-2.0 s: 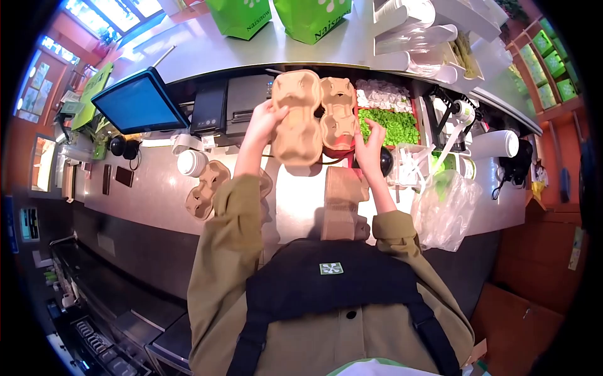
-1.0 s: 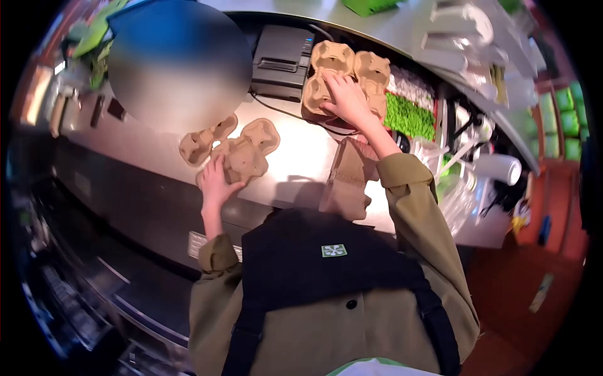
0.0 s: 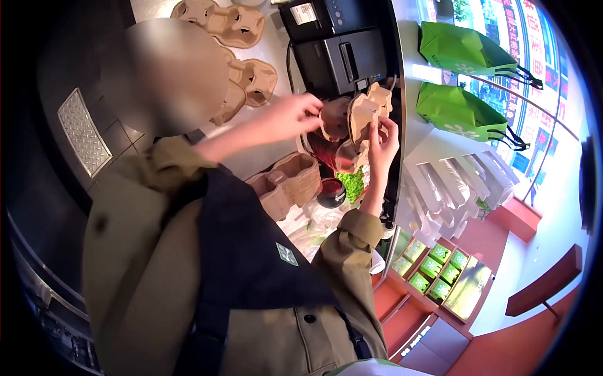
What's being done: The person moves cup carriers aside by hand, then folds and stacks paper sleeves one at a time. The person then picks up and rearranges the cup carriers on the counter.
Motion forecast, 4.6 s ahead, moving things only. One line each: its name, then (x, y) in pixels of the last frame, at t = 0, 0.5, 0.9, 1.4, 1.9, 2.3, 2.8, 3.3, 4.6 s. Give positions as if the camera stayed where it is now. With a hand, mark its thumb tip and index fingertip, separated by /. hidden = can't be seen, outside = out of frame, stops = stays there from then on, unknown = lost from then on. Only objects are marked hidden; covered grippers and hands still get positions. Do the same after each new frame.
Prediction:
brown pulp cup carrier: (368, 111) (377, 117) (385, 116) (391, 142) (391, 173) (384, 196) (375, 150) (375, 147) hidden
brown pulp cup carrier: hidden hidden hidden (365, 110) (375, 123) (368, 116) (361, 111) (360, 113) hidden
brown pulp cup carrier: (224, 105) (224, 105) (224, 105) (224, 105) (224, 105) (224, 105) (224, 105) (225, 101) (440, 175)
brown pulp cup carrier: (245, 79) (245, 79) (245, 79) (245, 79) (245, 79) (245, 79) (245, 79) (245, 79) (217, 101)
left hand: (319, 124)/(318, 108) (356, 128)/(356, 128) (357, 128)/(356, 131) (354, 151)/(362, 145) (367, 144)/(372, 134) (350, 127)/(347, 123) (330, 123)/(323, 135) (223, 81)/(220, 69) (400, 146)/(444, 139)
right hand: (372, 124)/(379, 118) (383, 133)/(391, 128) (381, 139)/(393, 133) (380, 169)/(395, 167) (360, 200)/(384, 198) (370, 215)/(387, 212) (383, 140)/(386, 148) (365, 123)/(379, 122) (228, 127)/(236, 103)

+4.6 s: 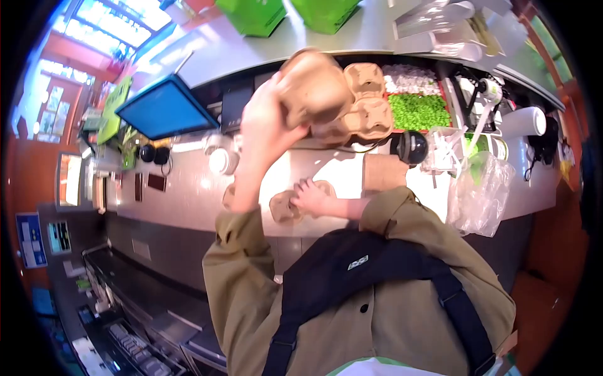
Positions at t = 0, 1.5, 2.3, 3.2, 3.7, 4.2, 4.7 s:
brown pulp cup carrier: (230, 196) (253, 192) (279, 166) (325, 100) stops
brown pulp cup carrier: (311, 90) (347, 79) (347, 79) hidden hidden hidden hidden
brown pulp cup carrier: (301, 201) (350, 120) (351, 119) hidden hidden hidden hidden
nested stack of brown cup carriers: (383, 177) (383, 177) (383, 177) (383, 177) (383, 193) (382, 200) (378, 213)
left hand: (304, 119)/(283, 78) (254, 214)/(242, 209) (269, 186)/(274, 185) (307, 113)/(305, 107) (355, 149)/(360, 139) (362, 168)/(361, 161) (361, 183)/(360, 176)
right hand: (310, 209)/(295, 197) (385, 100)/(399, 79) (305, 179)/(298, 169) (385, 157)/(378, 150) (385, 168)/(383, 156) (375, 170)/(373, 159) (373, 185)/(369, 176)

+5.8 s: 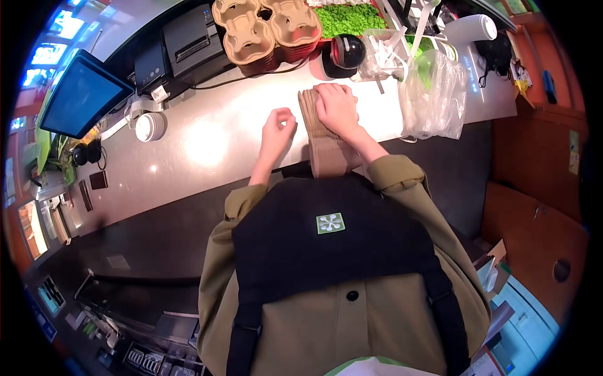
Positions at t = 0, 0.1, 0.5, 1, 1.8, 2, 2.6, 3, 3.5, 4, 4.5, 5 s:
nested stack of brown cup carriers: (330, 133) (329, 131) (328, 124) (328, 121) (331, 112) (331, 111) (332, 111) (331, 111) (329, 111) (331, 106) stops
brown pulp cup carrier: hidden hidden hidden hidden hidden hidden hidden hidden (301, 115) (277, 118) (260, 143) (258, 150)
brown pulp cup carrier: hidden hidden hidden hidden (304, 116) (304, 115) (304, 113) (304, 113) (292, 115) (263, 120) (249, 149) (247, 156)
left hand: (297, 121)/(293, 112) (310, 146)/(308, 137) (318, 165)/(314, 161) (314, 164)/(314, 158) (295, 149)/(295, 145) (293, 150)/(295, 146) (291, 145)/(293, 143) (303, 96)/(304, 97) (291, 101)/(285, 106) (267, 123)/(262, 116) (257, 157)/(247, 143) (257, 162)/(244, 159)
right hand: (321, 98)/(316, 89) (320, 94)/(317, 86) (319, 168)/(316, 130) (321, 166)/(315, 128) (320, 156)/(316, 116) (319, 157)/(315, 117) (318, 158)/(305, 120) (318, 157)/(305, 120) (321, 160)/(302, 127) (281, 133)/(288, 97) (254, 156)/(251, 116) (256, 164)/(256, 120)

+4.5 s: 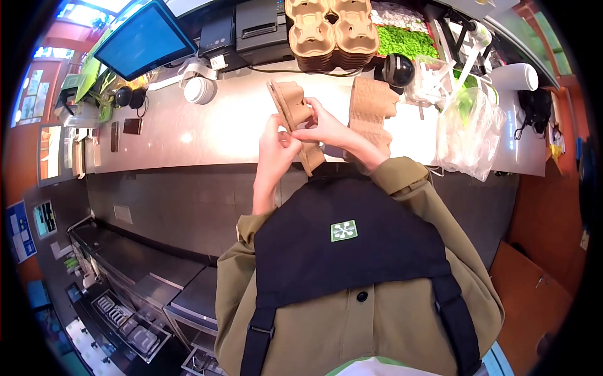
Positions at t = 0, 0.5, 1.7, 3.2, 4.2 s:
brown pulp cup carrier: (301, 127) (297, 133) (313, 121) (301, 75) (345, 77)
brown pulp cup carrier: (289, 129) (285, 135) (298, 123) (290, 74) (322, 69)
left hand: (294, 138)/(289, 123) (292, 143)/(282, 136) (303, 135)/(299, 130) (299, 107)/(294, 95) (317, 84)/(313, 84)
right hand: (292, 136)/(298, 103) (291, 145)/(302, 107) (300, 131)/(315, 92) (311, 112)/(327, 54) (334, 58)/(354, 25)

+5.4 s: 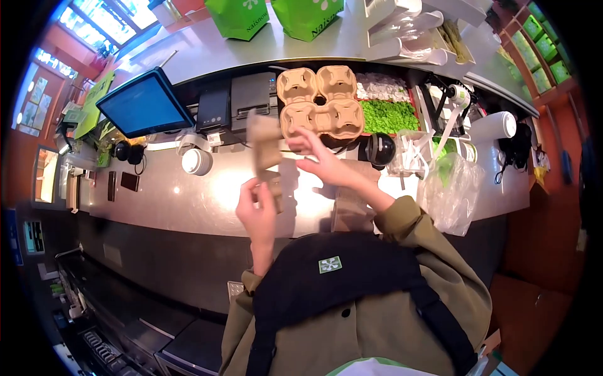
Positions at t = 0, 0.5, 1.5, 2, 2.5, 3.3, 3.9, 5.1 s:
nested stack of brown cup carriers: (354, 196) (354, 196) (356, 198) (358, 206) (356, 218) (355, 232) (355, 233) (356, 225)
brown pulp cup carrier: (267, 162) (287, 66) (320, 94) stops
left hand: (263, 184)/(259, 182) (280, 166)/(262, 140) (343, 168)/(342, 172) (340, 177)/(334, 179) (336, 190)/(341, 183) (339, 203)/(341, 195) (342, 205)/(340, 197) (344, 193)/(342, 185)
right hand: (293, 166)/(293, 131) (306, 91)/(299, 42) (343, 177)/(348, 162) (337, 196)/(345, 169) (339, 210)/(348, 182) (340, 226)/(347, 195) (343, 225)/(347, 198) (353, 205)/(354, 188)

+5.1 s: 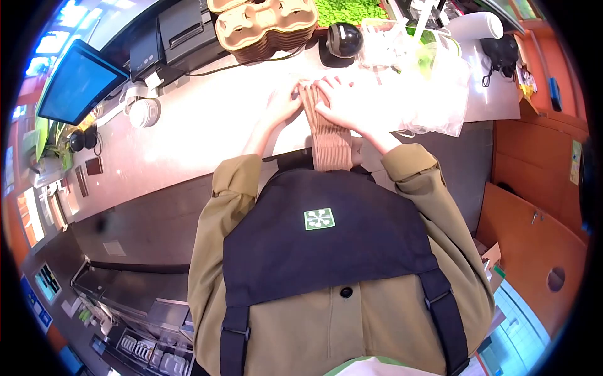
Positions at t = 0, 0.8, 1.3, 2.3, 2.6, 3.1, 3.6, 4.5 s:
nested stack of brown cup carriers: (331, 128) (330, 110) (331, 110) (333, 113) (333, 113) (331, 111) (334, 109) (339, 109)
brown pulp cup carrier: (307, 118) (306, 108) (304, 110) (186, 123) stops
brown pulp cup carrier: hidden hidden hidden hidden (311, 108) (310, 110) (268, 105) (214, 115)
left hand: (308, 92)/(305, 85) (305, 148)/(303, 138) (292, 142)/(296, 126) (215, 126)/(203, 120) (306, 146)/(307, 145) (306, 145)/(303, 148) (257, 137)/(256, 142) (308, 139)/(310, 136)
right hand: (321, 104)/(318, 84) (315, 155)/(315, 114) (306, 156)/(313, 115) (308, 157)/(315, 117) (308, 156)/(315, 117) (310, 155)/(314, 117) (307, 152)/(314, 114) (310, 150)/(321, 111)

